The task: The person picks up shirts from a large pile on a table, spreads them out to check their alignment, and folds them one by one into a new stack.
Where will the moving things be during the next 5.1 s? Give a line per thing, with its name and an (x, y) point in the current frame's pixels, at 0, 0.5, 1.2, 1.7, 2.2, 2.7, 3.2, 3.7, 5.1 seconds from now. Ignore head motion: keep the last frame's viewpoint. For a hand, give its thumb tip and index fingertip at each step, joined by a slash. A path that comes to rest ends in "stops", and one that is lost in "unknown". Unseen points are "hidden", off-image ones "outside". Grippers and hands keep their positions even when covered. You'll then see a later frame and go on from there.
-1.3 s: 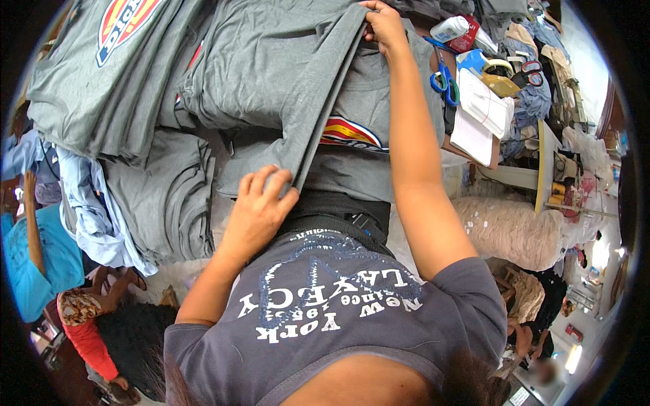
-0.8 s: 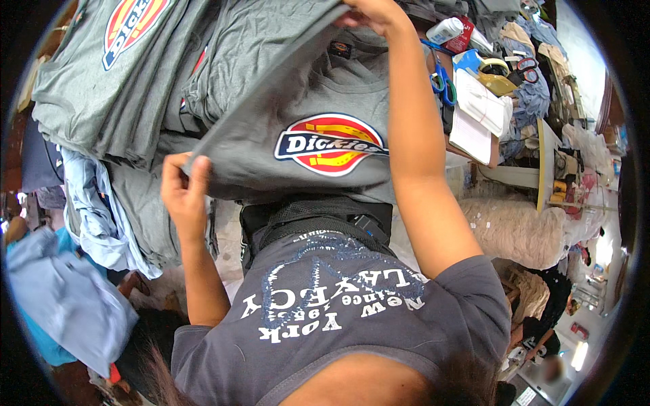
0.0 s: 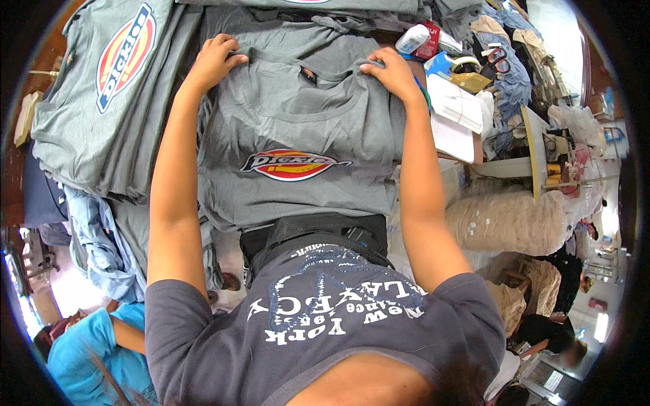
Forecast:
gray Dickies tank top: (295, 162) (313, 182) (306, 164) (301, 166) (298, 162) (299, 151) (303, 154) stops
left hand: (240, 53)/(235, 44) (124, 132)/(105, 132) (361, 67)/(366, 53) (270, 40)/(261, 35) (234, 48)/(216, 46) (215, 36)/(198, 40) (236, 44)/(221, 41) (258, 120)/(251, 95) (196, 152)/(187, 147)
right hand: (364, 67)/(372, 58) (490, 110)/(487, 106) (379, 62)/(378, 57) (368, 69)/(370, 62) (356, 45)/(364, 46) (377, 28)/(385, 29) (349, 45)/(357, 36) (341, 115)/(350, 90) (419, 152)/(414, 144)

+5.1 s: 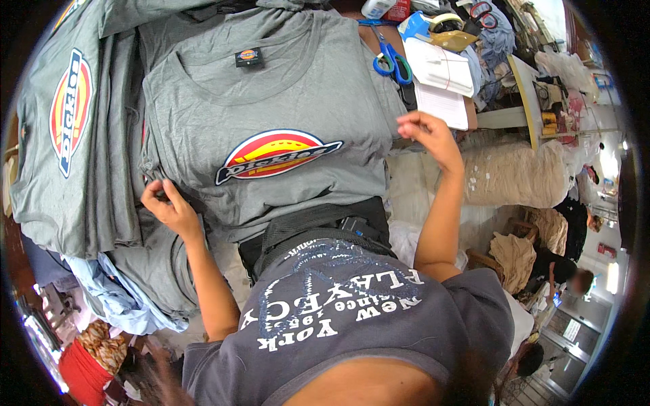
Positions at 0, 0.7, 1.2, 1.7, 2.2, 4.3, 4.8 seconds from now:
gray Dickies tank top: (277, 155) (276, 153) (279, 158) (291, 187) (288, 172) (283, 151) (280, 146)
left hand: (169, 179)/(159, 177) (206, 195)/(195, 182) (181, 213)/(176, 218) (182, 236)/(177, 249) (204, 206)/(194, 195) (144, 49)/(146, 45) (129, 37)/(127, 42)
right hand: (406, 127)/(399, 118) (391, 157)/(385, 142) (410, 150)/(407, 147) (425, 162)/(425, 160) (393, 152)/(393, 141) outside outside

